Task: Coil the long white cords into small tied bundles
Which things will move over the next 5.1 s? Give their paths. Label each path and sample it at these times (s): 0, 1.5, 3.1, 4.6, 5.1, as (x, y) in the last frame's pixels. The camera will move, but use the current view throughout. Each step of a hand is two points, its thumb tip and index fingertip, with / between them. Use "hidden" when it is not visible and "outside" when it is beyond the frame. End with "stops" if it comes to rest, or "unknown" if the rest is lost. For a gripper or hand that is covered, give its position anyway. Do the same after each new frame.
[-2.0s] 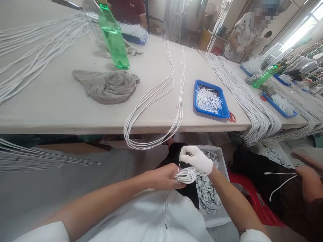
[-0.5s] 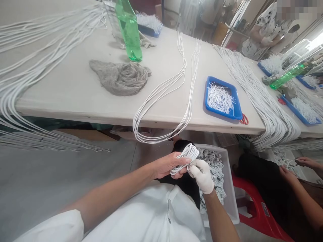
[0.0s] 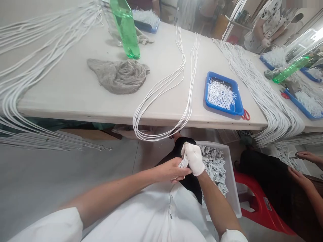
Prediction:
coiled white cord: (184, 161) (183, 162) (173, 153) (177, 154) (175, 159)
left hand: (193, 172)/(183, 173) (184, 177)/(181, 172) (177, 162)/(174, 158) (180, 164)/(179, 155) (181, 165)/(181, 159)
right hand: (187, 142)/(184, 153) (191, 155)/(186, 148) (228, 105)/(225, 107) (181, 153)/(180, 144) (184, 154)/(180, 144)

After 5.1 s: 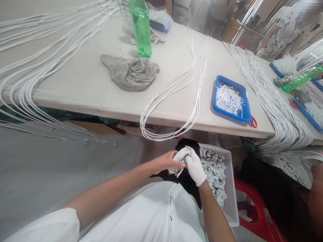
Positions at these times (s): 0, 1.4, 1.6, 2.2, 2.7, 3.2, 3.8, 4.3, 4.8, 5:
coiled white cord: (180, 161) (178, 161) (179, 161) (179, 170) (183, 165) (181, 169) (185, 154) (179, 147) (186, 145) (187, 151)
white twist tie: hidden hidden hidden hidden hidden hidden hidden hidden (194, 157) (193, 164)
left hand: (186, 168)/(185, 161) (187, 170)/(183, 167) (188, 172)/(185, 167) (189, 180)/(186, 178) (189, 173)/(183, 175) (193, 173)/(184, 173) (191, 160)/(183, 160) (186, 152)/(177, 154) (190, 154)/(186, 155) (188, 159)/(184, 158)
right hand: (188, 157)/(185, 146) (188, 157)/(186, 164) (192, 156)/(193, 149) (189, 153)/(185, 161) (188, 152)/(187, 161) (189, 152)/(187, 160) (228, 114)/(227, 112) (234, 110)/(231, 114) (201, 164)/(199, 166) (200, 169)/(196, 170)

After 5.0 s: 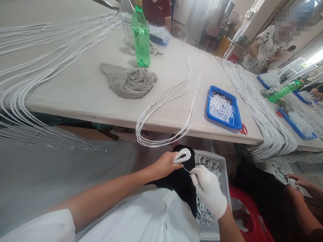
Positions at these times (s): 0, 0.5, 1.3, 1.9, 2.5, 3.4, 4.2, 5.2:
coiled white cord: (182, 157) (183, 166) (178, 160) (179, 160) (180, 161) (180, 162) (182, 169) (177, 166)
white twist tie: (187, 170) (185, 177) hidden hidden hidden hidden (185, 177) hidden
left hand: (183, 165)/(178, 164) (187, 177)/(184, 173) (185, 162)/(180, 168) (186, 160)/(181, 167) (187, 160)/(181, 168) (186, 159)/(182, 168) (189, 172)/(181, 174) (185, 166)/(177, 172)
right hand: (193, 175)/(190, 177) (187, 163)/(189, 168) (183, 168)/(182, 173) (182, 167)/(184, 172) (184, 166)/(185, 172) (186, 167)/(186, 176) (195, 156)/(187, 154) (180, 174)/(180, 177)

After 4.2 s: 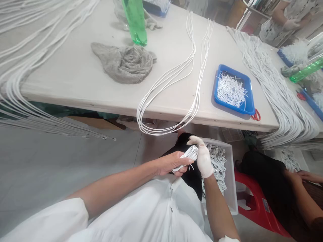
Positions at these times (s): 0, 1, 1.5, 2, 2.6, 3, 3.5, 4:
coiled white cord: (187, 157) (181, 154) (185, 158) (186, 160) (187, 161) (177, 172) (185, 154) (182, 160)
white twist tie: (190, 165) hidden hidden (186, 159) (187, 160) hidden hidden hidden
left hand: (194, 161)/(186, 162) (189, 155)/(182, 160) (186, 170)/(187, 159) (186, 171)/(187, 171) (185, 176)/(187, 173) (190, 165)/(192, 156) (189, 167)/(186, 166) (185, 174)/(184, 170)
right hand: (201, 145)/(192, 143) (185, 162)/(185, 165) (186, 165)/(187, 175) (191, 163)/(192, 172) (190, 166)/(190, 173) (185, 170)/(183, 174) (194, 160)/(190, 168) (189, 163)/(186, 166)

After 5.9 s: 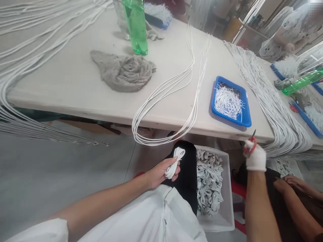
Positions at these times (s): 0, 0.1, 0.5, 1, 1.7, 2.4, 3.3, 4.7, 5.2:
coiled white cord: (175, 163) (174, 162) (174, 165) (173, 168) (170, 169) (173, 162) (178, 171) hidden hidden
red-handled scissors: hidden hidden (181, 184) (181, 185) (176, 186) hidden (252, 128) stops
left hand: (177, 157)/(179, 166) (177, 157)/(179, 165) (177, 161)/(179, 168) (176, 165)/(177, 173) (174, 165)/(174, 172) (176, 168)/(174, 167) (179, 174)/(173, 172) unknown

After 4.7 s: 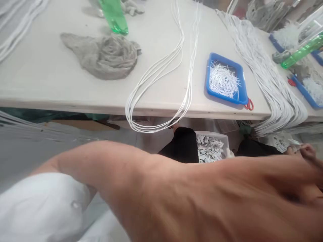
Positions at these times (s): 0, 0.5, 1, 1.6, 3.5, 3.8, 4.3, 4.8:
long white cord: hidden hidden hidden hidden (195, 136) (191, 144) (192, 150) (190, 156)

